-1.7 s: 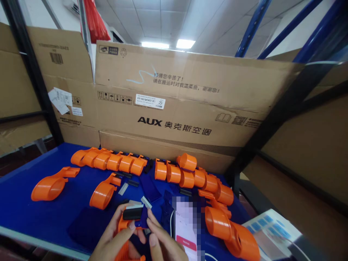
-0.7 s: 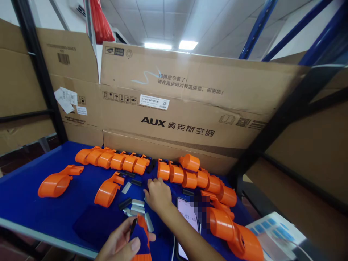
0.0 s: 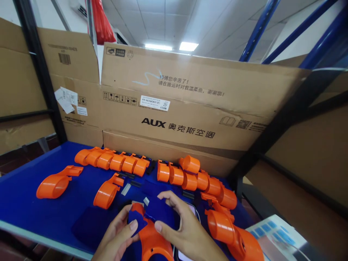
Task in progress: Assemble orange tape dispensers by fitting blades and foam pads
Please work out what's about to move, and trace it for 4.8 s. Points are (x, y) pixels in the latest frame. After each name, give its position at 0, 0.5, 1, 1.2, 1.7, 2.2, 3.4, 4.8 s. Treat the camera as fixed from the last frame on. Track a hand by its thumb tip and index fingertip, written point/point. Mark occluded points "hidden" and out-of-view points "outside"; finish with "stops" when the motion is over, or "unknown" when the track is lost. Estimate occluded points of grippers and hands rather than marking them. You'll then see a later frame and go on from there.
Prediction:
orange tape dispenser body: (151, 238) (153, 239) (150, 234) (143, 225) (140, 226) (118, 217) (92, 185) (92, 185)
orange tape dispenser body: (94, 157) (94, 157) (94, 157) (94, 157) (94, 157) (94, 157) (95, 148) (123, 229)
small blue side cover: (136, 221) (140, 223) (141, 229) hidden hidden hidden hidden hidden
translucent blue plastic guard: (162, 211) (161, 218) (162, 227) (162, 231) (159, 234) (134, 200) hidden hidden
left hand: (137, 217)/(142, 207) (142, 220)/(145, 206) (143, 230)/(145, 206) (142, 232)/(142, 201) (147, 233)/(140, 198) (113, 227)/(117, 223) (93, 154)/(101, 141) (123, 208)/(125, 189)
right hand: (158, 217)/(159, 195) (163, 228)/(159, 204) (162, 237)/(157, 211) (159, 248)/(159, 206) (156, 251)/(159, 209) (165, 218)/(147, 212) (188, 199)/(173, 214) (156, 217)/(152, 220)

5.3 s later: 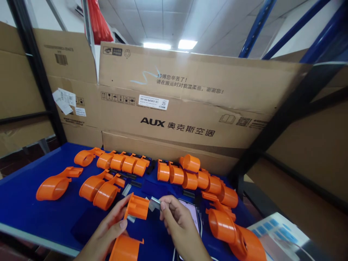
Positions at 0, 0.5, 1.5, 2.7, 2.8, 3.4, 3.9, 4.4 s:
orange tape dispenser body: (130, 231) (134, 230) (140, 228) (125, 225) (128, 225) (138, 233) (140, 238) (135, 232)
silver serrated blade: (156, 202) (156, 203) (165, 204) (133, 196) (136, 197) (146, 213) (147, 220) (142, 204)
black foam roller pad: (136, 184) (136, 184) (136, 184) (137, 184) (143, 180) (146, 220) (145, 229) (140, 211)
right hand: (160, 201)/(159, 210) (161, 203)/(159, 211) (171, 206)/(165, 201) (138, 186)/(140, 183) (145, 185)/(145, 182) (156, 229)/(146, 205) (170, 195)/(171, 194) (167, 190)/(164, 182)

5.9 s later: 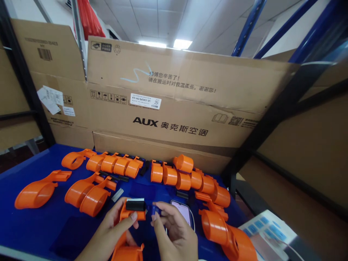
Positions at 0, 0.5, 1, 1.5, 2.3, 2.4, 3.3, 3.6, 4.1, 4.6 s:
orange tape dispenser body: (128, 236) (132, 234) (108, 239) (112, 239) (126, 238) (126, 238) (127, 234) (127, 235) (127, 236) (129, 247)
silver serrated blade: (135, 199) (138, 197) (117, 194) (122, 200) (132, 206) (132, 205) (132, 198) (133, 198) (134, 198) hidden
black foam roller pad: (135, 206) (136, 213) (137, 221) (136, 220) (132, 212) (131, 210) (131, 205) (132, 205) (132, 205) (138, 218)
small blue side cover: (153, 211) (156, 210) hidden hidden hidden hidden (142, 210) (143, 210) (142, 211) (142, 234)
left hand: (138, 208)/(134, 199) (138, 205)/(134, 196) (119, 204)/(117, 193) (122, 209)/(116, 196) (139, 219)/(138, 203) (138, 217)/(138, 201) (135, 207)/(132, 193) (135, 207)/(129, 191) (135, 207)/(128, 191) (136, 253)/(146, 199)
right hand: (154, 211)/(155, 205) (157, 209)/(158, 206) (158, 223)/(144, 220) (144, 226)/(138, 216) (140, 220)/(133, 206) (136, 224)/(131, 203) (146, 219)/(143, 199) (149, 222)/(146, 199) (149, 224)/(145, 200) (151, 225)/(148, 202)

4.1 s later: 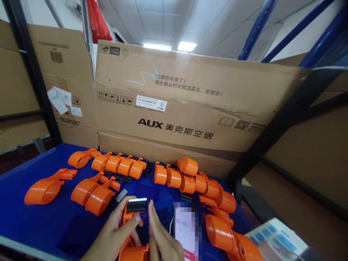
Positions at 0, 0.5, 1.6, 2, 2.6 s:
orange tape dispenser body: (132, 237) (135, 248) (111, 235) (137, 238) (144, 233)
black foam roller pad: (136, 207) (143, 220) hidden hidden hidden
small blue side cover: (147, 213) (148, 236) (101, 197) (125, 213) (133, 215)
left hand: (139, 209)/(132, 192) (142, 255)/(151, 201) (104, 192)/(118, 189) (124, 212)/(127, 193) (136, 214)/(135, 196)
right hand: (154, 227)/(150, 202) (157, 227)/(153, 204) (129, 206)/(128, 197) (163, 229)/(160, 209) (159, 230)/(157, 208)

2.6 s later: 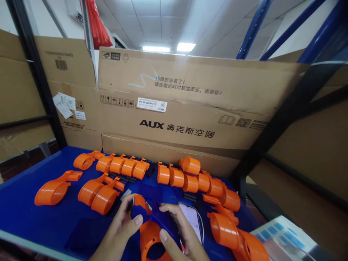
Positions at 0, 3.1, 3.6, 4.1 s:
orange tape dispenser body: (150, 232) (74, 187) (79, 187) (79, 187)
orange tape dispenser body: (85, 160) (85, 160) (94, 162) (104, 163)
left hand: (141, 212)/(139, 195) (62, 200)/(83, 186) unknown

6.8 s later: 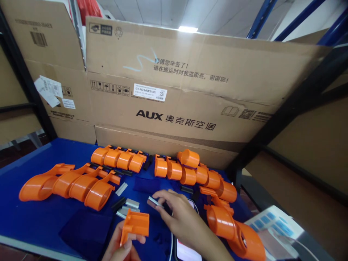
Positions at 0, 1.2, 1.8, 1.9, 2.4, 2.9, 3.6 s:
orange tape dispenser body: hidden (140, 240) (135, 242) (132, 247) (128, 248) (134, 246) (132, 249)
silver serrated blade: (154, 203) (159, 221) (140, 216) (138, 220) (134, 223) (138, 219) (136, 218)
black foam roller pad: (119, 204) (119, 204) (119, 204) (119, 204) (124, 193) (137, 227) (135, 226)
right hand: (159, 206)/(153, 200) (163, 220)/(155, 212) (150, 226)/(147, 205) (147, 207)/(138, 200) (130, 198)/(129, 194) (144, 236)/(147, 235) (159, 214)/(159, 211)

